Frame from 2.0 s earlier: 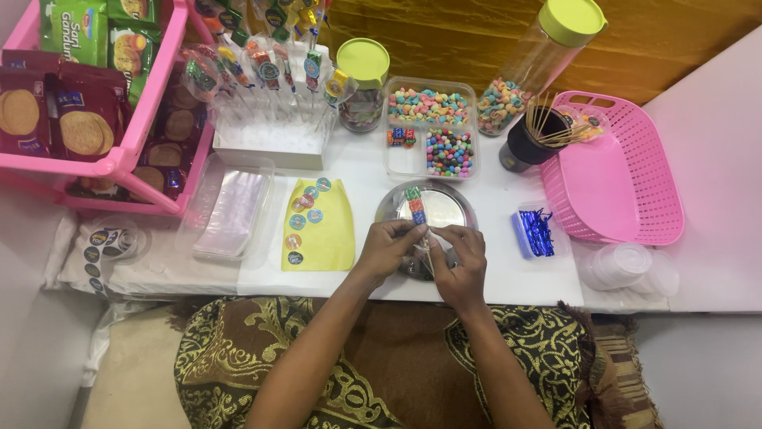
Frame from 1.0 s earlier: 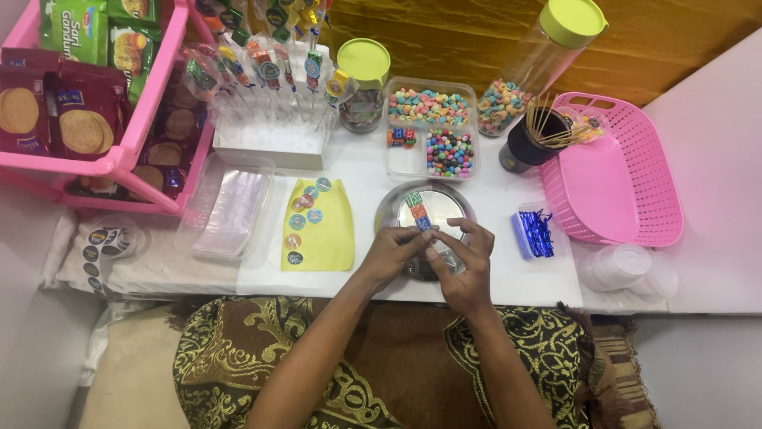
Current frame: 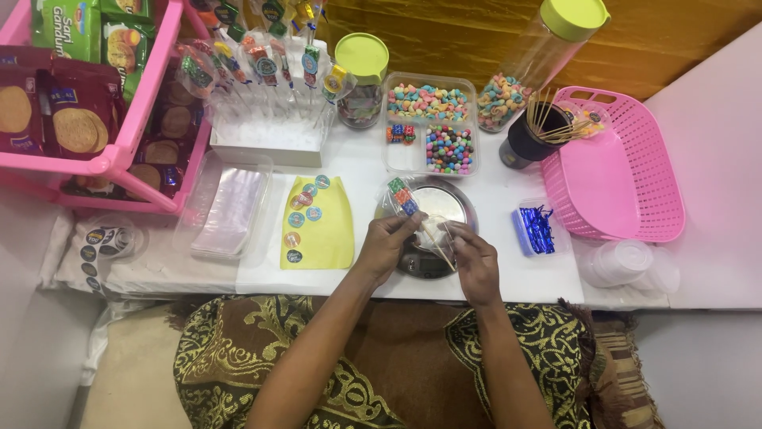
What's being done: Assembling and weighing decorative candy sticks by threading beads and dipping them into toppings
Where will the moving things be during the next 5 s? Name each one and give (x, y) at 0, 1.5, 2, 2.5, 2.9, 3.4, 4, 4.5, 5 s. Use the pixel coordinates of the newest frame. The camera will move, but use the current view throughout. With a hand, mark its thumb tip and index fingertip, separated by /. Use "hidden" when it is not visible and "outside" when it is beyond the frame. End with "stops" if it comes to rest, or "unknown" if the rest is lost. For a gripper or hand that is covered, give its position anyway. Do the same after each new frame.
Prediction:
dice-bead stick in clear wrapper: (412, 211) (411, 210) (411, 211) (408, 210) (411, 212) (410, 210) (411, 212) (413, 211) (430, 227)
left hand: (424, 211)/(426, 221) (427, 213)/(428, 222) (423, 214)/(425, 226) (419, 213)/(423, 228) (423, 213)/(423, 229) (424, 213)/(425, 227) (424, 216)/(424, 231) (424, 218)/(423, 233) (440, 238)/(437, 244)
right hand: (459, 244)/(449, 227) (423, 242)/(427, 234) (420, 246)/(420, 246) (423, 244)/(416, 249) (424, 247)/(419, 237) (427, 251)/(431, 228) (426, 251)/(425, 232) (425, 253)/(431, 226) (463, 224)/(445, 218)

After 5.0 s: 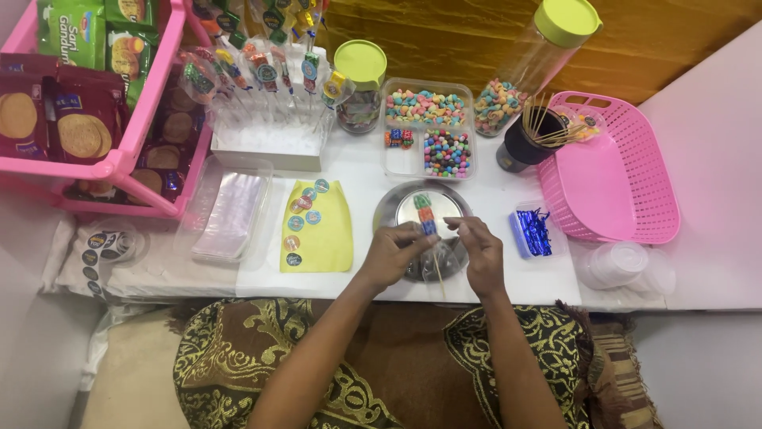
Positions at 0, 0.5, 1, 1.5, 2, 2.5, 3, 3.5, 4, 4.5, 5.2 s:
dice-bead stick in clear wrapper: (430, 229) (448, 266) (437, 248) (424, 226) (418, 219) (418, 219) (415, 217) (400, 210) (406, 213) stops
left hand: (439, 240)/(436, 245) (444, 278)/(442, 280) (437, 260)/(435, 264) (434, 236)/(430, 240) (425, 228)/(427, 231) (424, 228)/(425, 229) (428, 220)/(427, 225) (410, 214)/(411, 218) (413, 218)/(416, 224) (418, 219)/(420, 230) (421, 219)/(423, 227)
right hand: (462, 226)/(444, 220) (440, 233)/(440, 230) (452, 199)/(438, 205) (426, 241)/(437, 235) (430, 238)/(433, 241) (434, 241)/(435, 241) (416, 243)/(423, 228) (466, 240)/(453, 230) (424, 251)/(443, 232) (435, 237)/(431, 244) (423, 249)/(428, 234)

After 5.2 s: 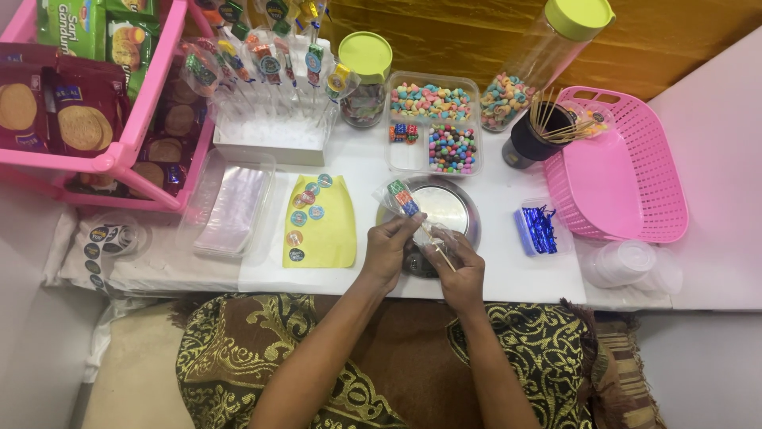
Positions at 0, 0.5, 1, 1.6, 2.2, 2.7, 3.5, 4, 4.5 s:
dice-bead stick in clear wrapper: (412, 211) (412, 211) (419, 210) (420, 211) (420, 212) (432, 221) (439, 226) stops
blue metallic twist tie: hidden hidden hidden hidden (555, 222) (442, 229) (426, 235) (435, 234) (438, 237)
left hand: (425, 217)/(427, 225) (428, 214)/(429, 224) (430, 215)/(428, 227) (432, 214)/(431, 226) (425, 219)/(425, 230) (439, 229)/(440, 230) (445, 237)/(447, 234) stops
right hand: (427, 247)/(432, 232) (435, 252)/(444, 233) (543, 229)/(551, 226) (550, 235)/(550, 235) (556, 228)/(559, 229) (452, 233)/(448, 228) (439, 237)/(437, 234) (444, 236)/(446, 219) (450, 239)/(446, 234)

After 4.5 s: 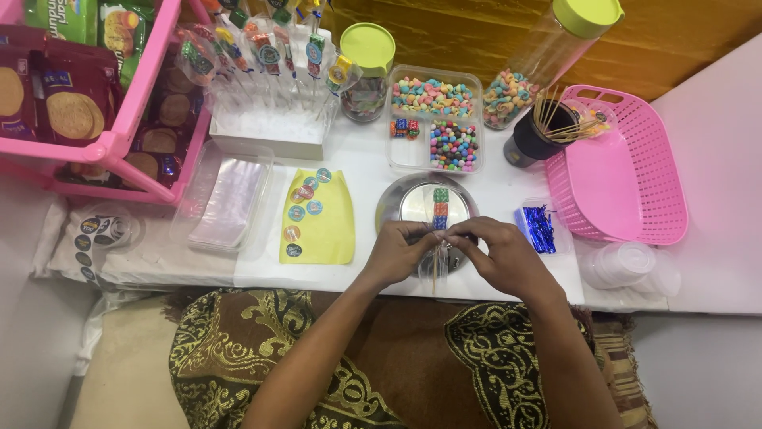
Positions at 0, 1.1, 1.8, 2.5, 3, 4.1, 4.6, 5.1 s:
dice-bead stick in clear wrapper: (439, 224) (441, 224) (437, 222) (437, 222) (441, 221) (441, 223) (440, 219) (428, 196)
blue metallic twist tie: (438, 235) (441, 233) (434, 229) (430, 227) (429, 223) (429, 227) (430, 221) (421, 201)
left hand: (442, 235)/(445, 231) (446, 234)/(448, 239) (439, 229)/(442, 233) (437, 231)/(436, 215) (440, 231)/(433, 221) (439, 232)/(436, 232) (439, 226)/(433, 223) (419, 208)/(413, 202)
right hand: (450, 237)/(446, 232) (454, 240)/(454, 236) (445, 229)/(447, 229) (439, 235)/(432, 225) (440, 233)/(436, 224) (440, 233)/(440, 233) (435, 227)/(437, 228) (427, 204)/(430, 206)

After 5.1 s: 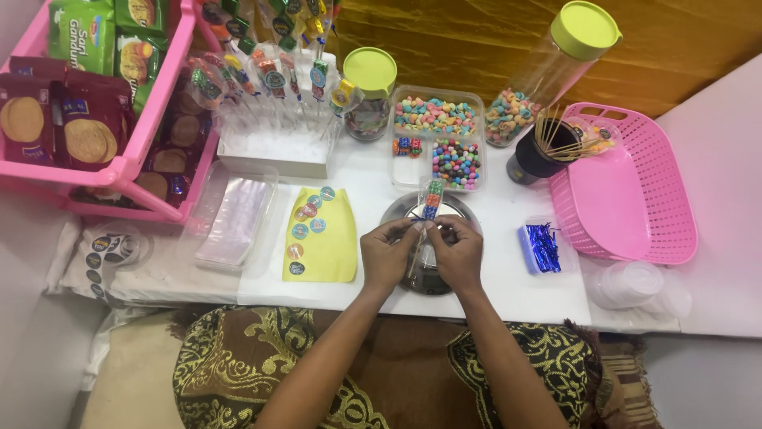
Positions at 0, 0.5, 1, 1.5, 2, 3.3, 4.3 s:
left hand: (419, 226)/(413, 220) (423, 230)/(422, 221) (424, 237)/(429, 224) (423, 245)/(433, 225) (427, 247)/(434, 232) (418, 227)/(416, 226) (421, 225)/(407, 221)

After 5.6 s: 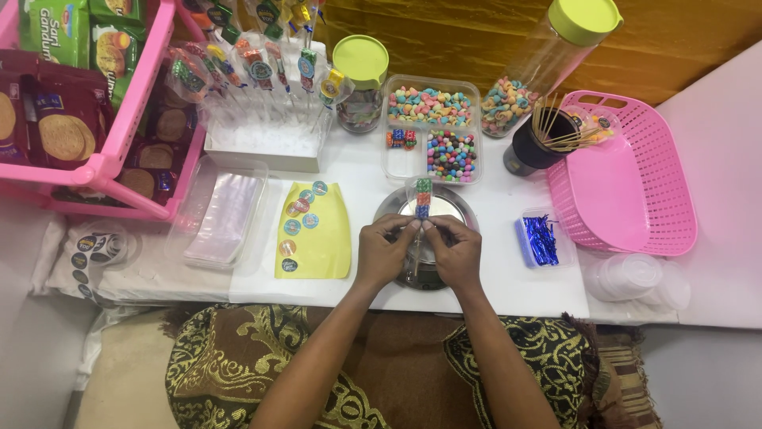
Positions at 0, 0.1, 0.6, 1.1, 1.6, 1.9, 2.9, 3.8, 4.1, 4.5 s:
dice-bead stick in clear wrapper: (421, 214) (422, 214) (417, 212) (420, 213) (420, 216) (416, 215) (432, 226) (426, 232) (426, 231) (432, 229)
blue metallic twist tie: (420, 222) (420, 221) (417, 220) (420, 223) (420, 226) (416, 225) (431, 235) (431, 238) (433, 236) (437, 231)
left hand: (420, 221)/(419, 219) (418, 220)/(418, 219) (414, 219)/(417, 220) (416, 221)/(417, 219) (414, 227)/(415, 224) (413, 223)/(413, 222) (429, 235)/(428, 229) (431, 235)/(419, 219) (432, 235)/(415, 219) (429, 238)/(431, 228)
right hand: (422, 222)/(421, 220) (423, 221)/(421, 219) (421, 226)/(422, 219) (428, 227)/(423, 226) (426, 224)/(423, 224) (423, 227)/(419, 227) (438, 218)/(439, 210) (465, 240)/(472, 223) (466, 256)/(467, 249) (464, 245)/(476, 239)

